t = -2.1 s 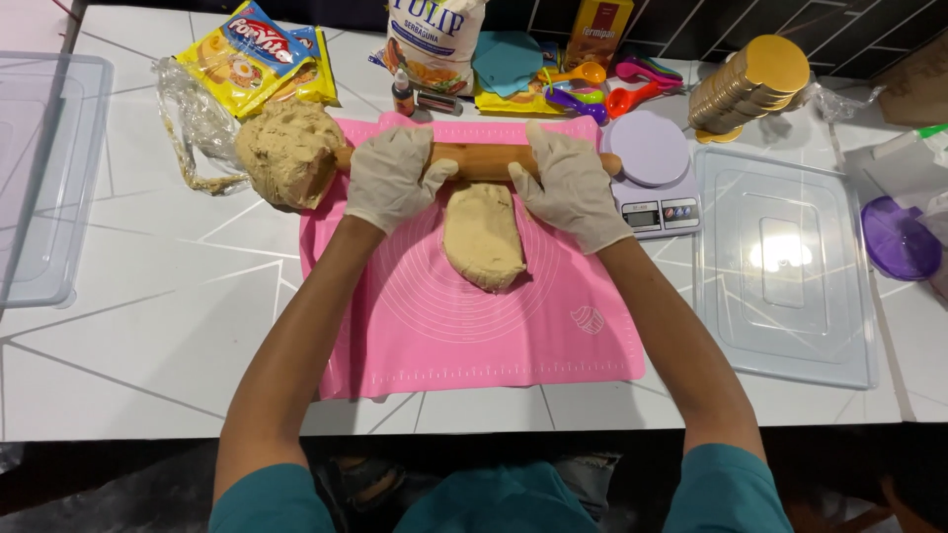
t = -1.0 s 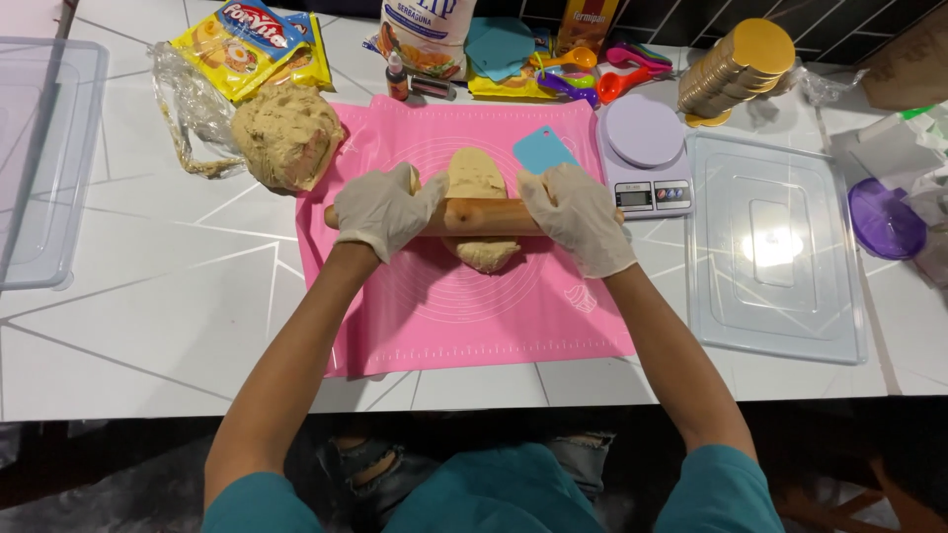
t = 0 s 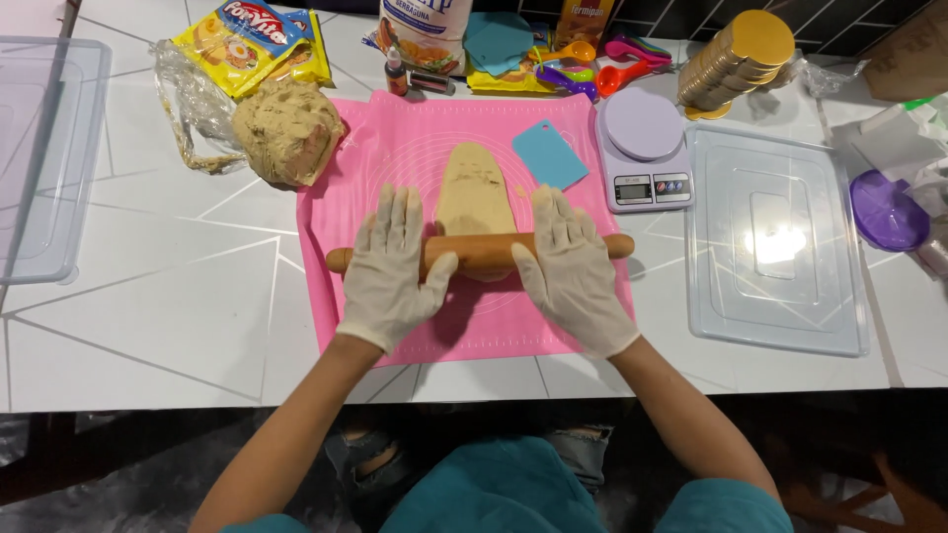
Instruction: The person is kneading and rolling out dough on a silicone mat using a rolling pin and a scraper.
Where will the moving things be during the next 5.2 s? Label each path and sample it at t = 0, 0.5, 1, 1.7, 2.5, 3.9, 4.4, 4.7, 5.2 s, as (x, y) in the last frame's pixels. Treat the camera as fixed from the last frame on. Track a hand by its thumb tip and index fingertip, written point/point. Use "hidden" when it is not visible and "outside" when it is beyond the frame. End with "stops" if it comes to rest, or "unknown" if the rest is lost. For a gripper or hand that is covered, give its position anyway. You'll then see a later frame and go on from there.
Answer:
wooden rolling pin: (480, 253) (474, 219) (477, 232) (474, 187) (477, 237) (472, 212) (472, 230) (477, 220) (477, 220)
left hand: (454, 261)/(417, 197) (450, 173)/(394, 117) (449, 200)/(402, 146) (421, 91)/(364, 51) (449, 212)/(401, 156) (484, 339)/(476, 337) (486, 371)/(475, 366) (437, 259)/(430, 244) (421, 137)/(407, 127)
right hand: (513, 256)/(537, 199) (501, 177)/(531, 125) (514, 205)/(539, 158) (513, 103)/(543, 59) (510, 213)/(532, 160) (504, 228)/(510, 174) (503, 234)/(512, 196) (509, 147)/(514, 120) (496, 124)/(511, 127)

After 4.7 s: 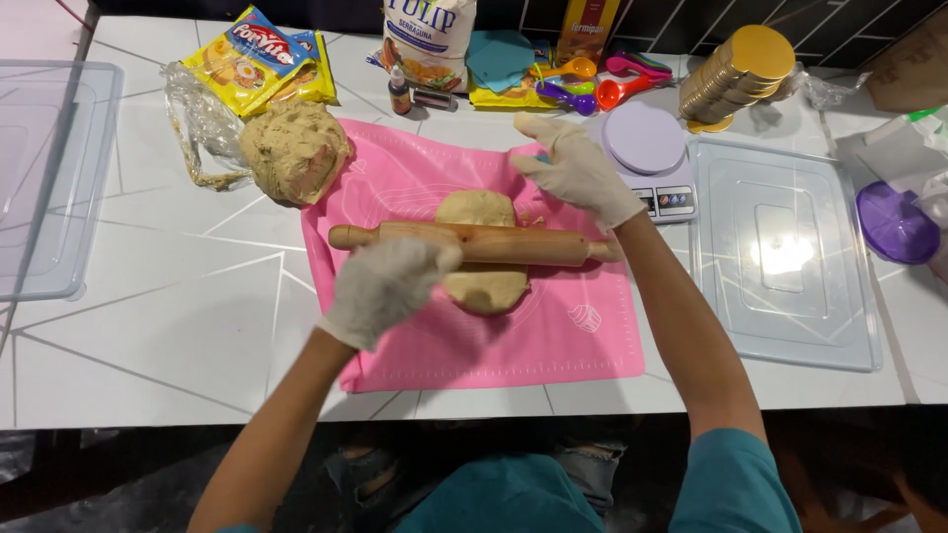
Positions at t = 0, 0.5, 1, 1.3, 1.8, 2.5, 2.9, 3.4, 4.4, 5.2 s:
wooden rolling pin: (477, 244) (477, 244) (477, 244) (477, 244) (481, 231) (477, 241) (476, 219) (472, 207) (475, 185) (481, 156)
left hand: (438, 275)/(431, 260) (423, 153)/(410, 144) (416, 135)/(383, 125) (414, 122)/(385, 114) (437, 182)/(426, 145) (437, 252)/(425, 204) (441, 215)/(425, 204) (525, 330)/(520, 249) (521, 335)/(521, 257) (522, 336)/(515, 259)
right hand: (509, 163)/(515, 136) (497, 140)/(512, 143) (488, 125)/(518, 134) (485, 128)/(515, 136) (534, 138)/(535, 103) (505, 266)/(521, 205) (499, 246)/(523, 210) (500, 213)/(513, 195) (490, 138)/(522, 153) (516, 87)/(546, 141)

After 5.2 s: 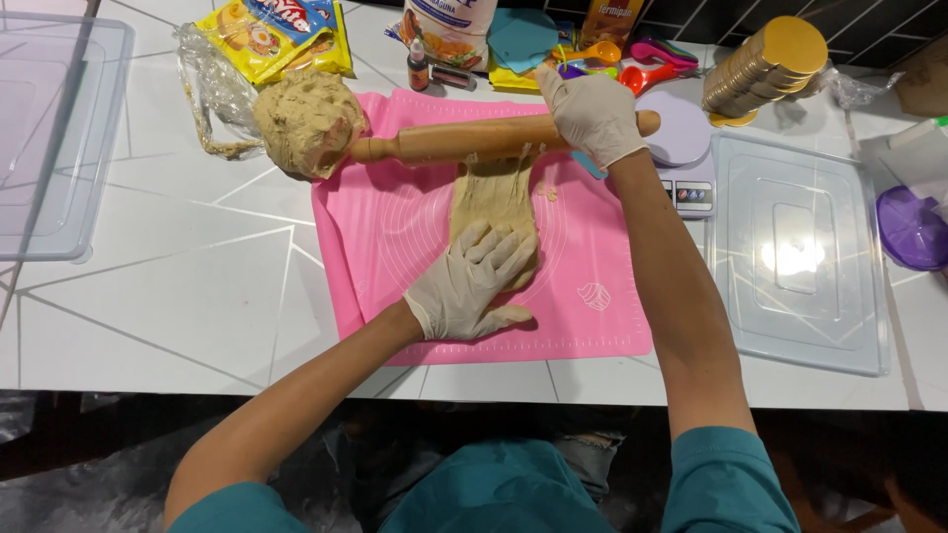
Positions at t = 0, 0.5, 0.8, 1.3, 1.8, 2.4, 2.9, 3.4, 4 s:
wooden rolling pin: (501, 138) (507, 109) (508, 57) (506, 77) (524, 114) (548, 118) (546, 124) (535, 123) (528, 124)
left hand: (538, 321)/(535, 243) (532, 324)/(527, 258) (534, 327)/(521, 274) (529, 328)/(531, 247) (526, 313)/(516, 225) (532, 335)/(519, 234) (493, 277)/(497, 204) (305, 159)/(360, 96) (360, 140)/(418, 97)
right hand: (542, 67)/(568, 126) (554, 30)/(580, 90) outside/(598, 30) (570, 71)/(565, 81) (582, 104)/(519, 150) (570, 142)/(506, 159) (585, 159)/(515, 192) (577, 144)/(522, 196) (578, 130)/(523, 168)

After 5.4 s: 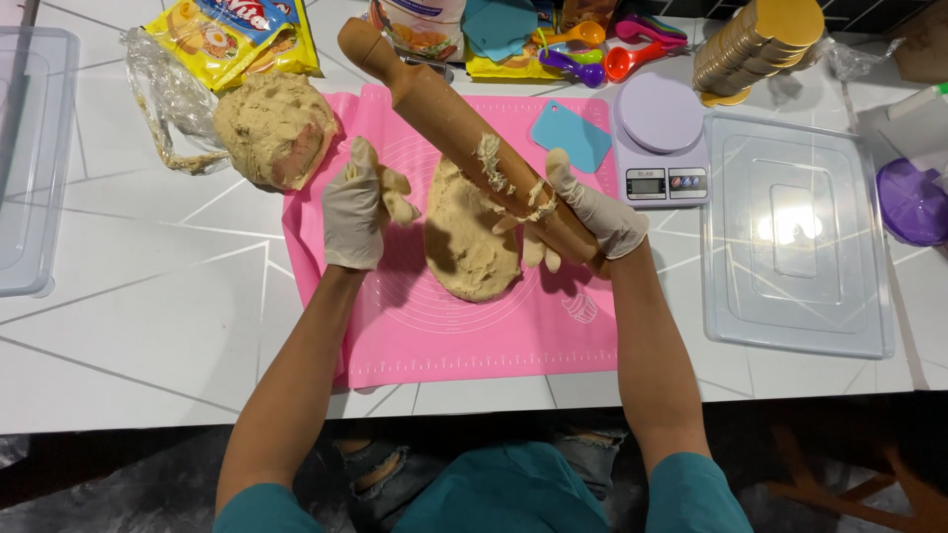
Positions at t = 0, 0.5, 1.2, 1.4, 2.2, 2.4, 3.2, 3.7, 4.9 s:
wooden rolling pin: (489, 160) (459, 217) (437, 182) (439, 173) (442, 165) (447, 168) stops
left hand: (373, 148)/(393, 169) (410, 208)/(408, 179) (377, 166)/(373, 129) (395, 177)/(391, 152) (370, 169)/(364, 154) (382, 163)/(389, 168) (375, 168)/(387, 154) (378, 168)/(380, 182) (403, 175)/(363, 163)
right hand: (557, 149)/(511, 193) (506, 231)/(488, 268) (514, 183)/(554, 72) (478, 199)/(549, 85) (468, 200)/(530, 105) (395, 263)/(415, 167) (416, 221)/(447, 146) (463, 184)/(489, 139) (459, 204)/(464, 184)

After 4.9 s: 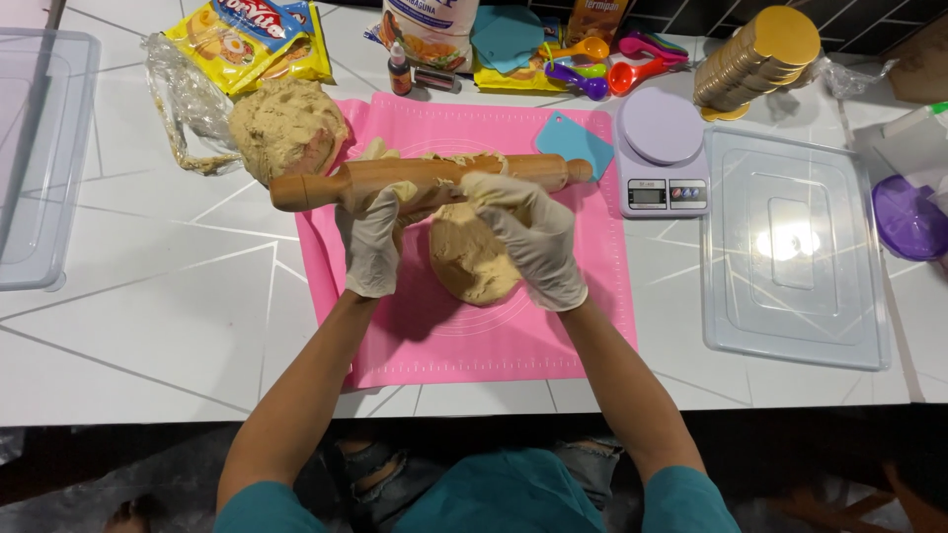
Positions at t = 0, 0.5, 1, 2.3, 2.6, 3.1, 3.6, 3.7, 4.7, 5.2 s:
wooden rolling pin: (449, 179) (447, 175) (444, 178) (421, 157) (404, 149) (406, 155) stops
left hand: (409, 181)/(370, 169) (400, 191)/(392, 189) (398, 228)/(391, 212) (372, 191)/(352, 168) (353, 183)/(315, 149) (358, 190)/(324, 161) (364, 192)/(334, 173) (364, 193)/(334, 171) (366, 194)/(339, 181) (362, 192)/(350, 183)
right hand: (463, 209)/(469, 190) (522, 168)/(531, 152) (489, 176)/(488, 155) (487, 212)/(512, 213) (470, 224)/(481, 190) (478, 218)/(474, 206) (463, 240)/(482, 172) (463, 222)/(477, 176) (492, 213)/(513, 146) (488, 212)/(504, 150)

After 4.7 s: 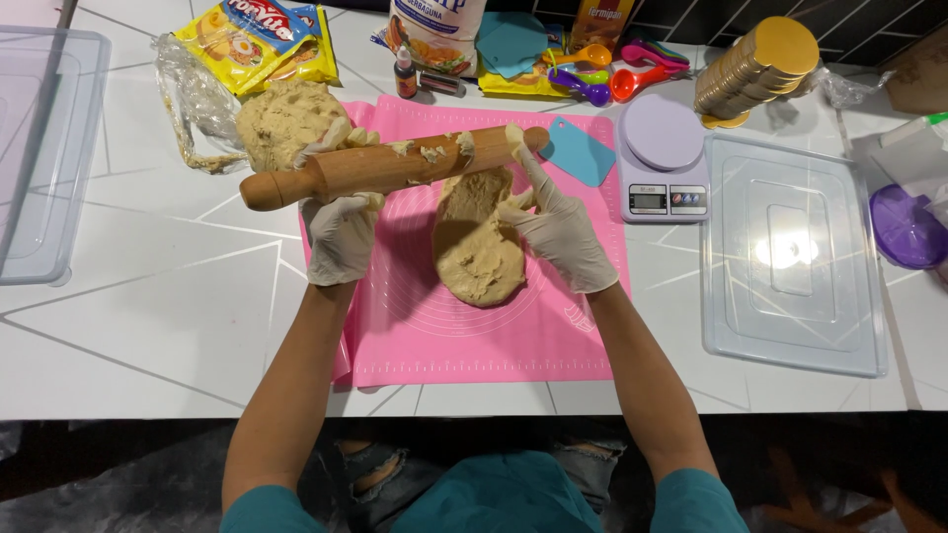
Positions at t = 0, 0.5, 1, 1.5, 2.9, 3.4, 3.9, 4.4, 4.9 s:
right hand: (495, 215)/(517, 149) (491, 214)/(508, 153) (483, 225)/(501, 155) (481, 245)/(516, 148) (491, 226)/(507, 154) (484, 233)/(508, 150) (504, 216)/(506, 194) (501, 223)/(500, 219) (489, 217)/(496, 227)

